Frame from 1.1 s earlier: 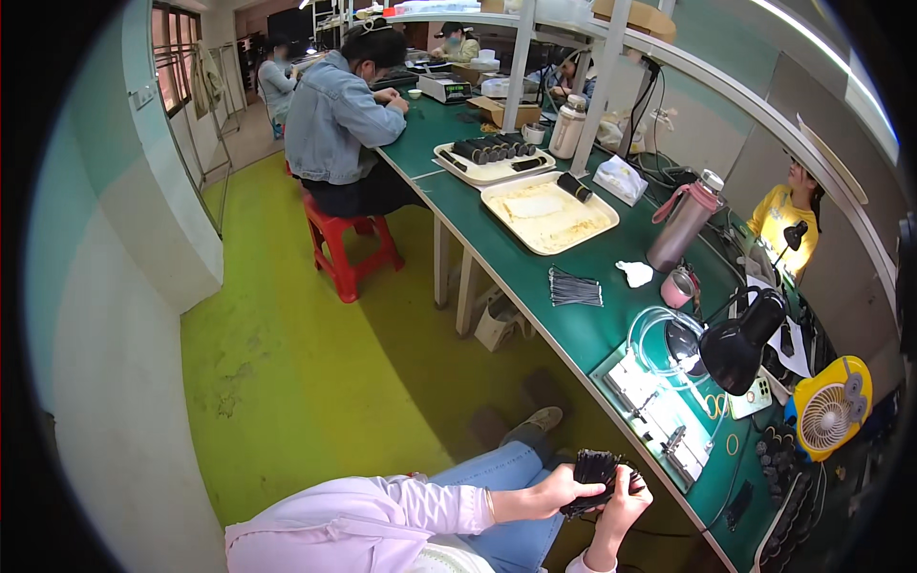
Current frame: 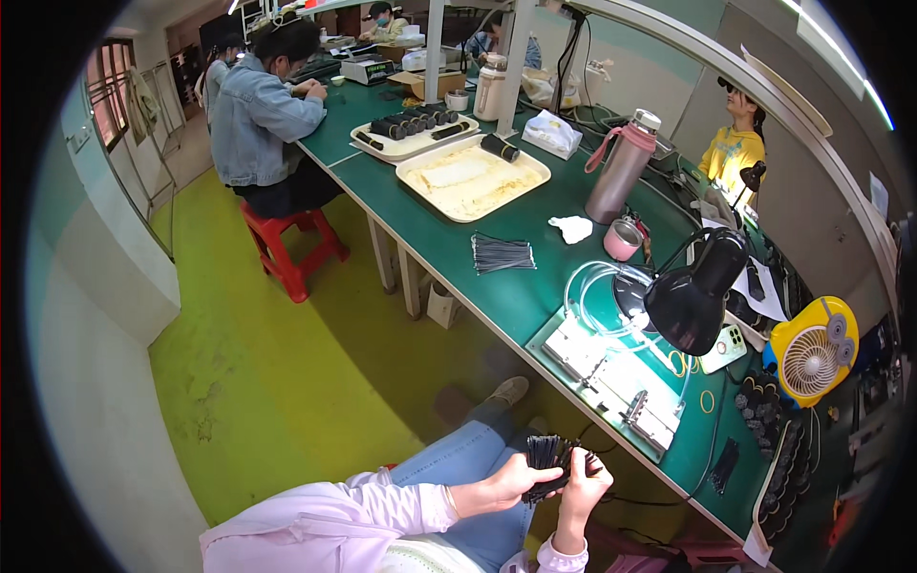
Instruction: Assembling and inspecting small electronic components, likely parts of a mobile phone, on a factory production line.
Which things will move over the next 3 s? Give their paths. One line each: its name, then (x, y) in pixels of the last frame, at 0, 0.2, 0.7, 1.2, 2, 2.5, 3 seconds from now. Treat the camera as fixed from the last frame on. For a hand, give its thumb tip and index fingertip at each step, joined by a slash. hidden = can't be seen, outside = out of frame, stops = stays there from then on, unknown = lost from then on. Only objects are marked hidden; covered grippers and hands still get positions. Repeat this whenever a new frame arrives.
right hand: (578, 454)/(568, 460) (579, 461)/(570, 462) (602, 455)/(592, 456) (591, 440)/(585, 444) (577, 447)/(574, 443) (583, 447)/(576, 453) unknown

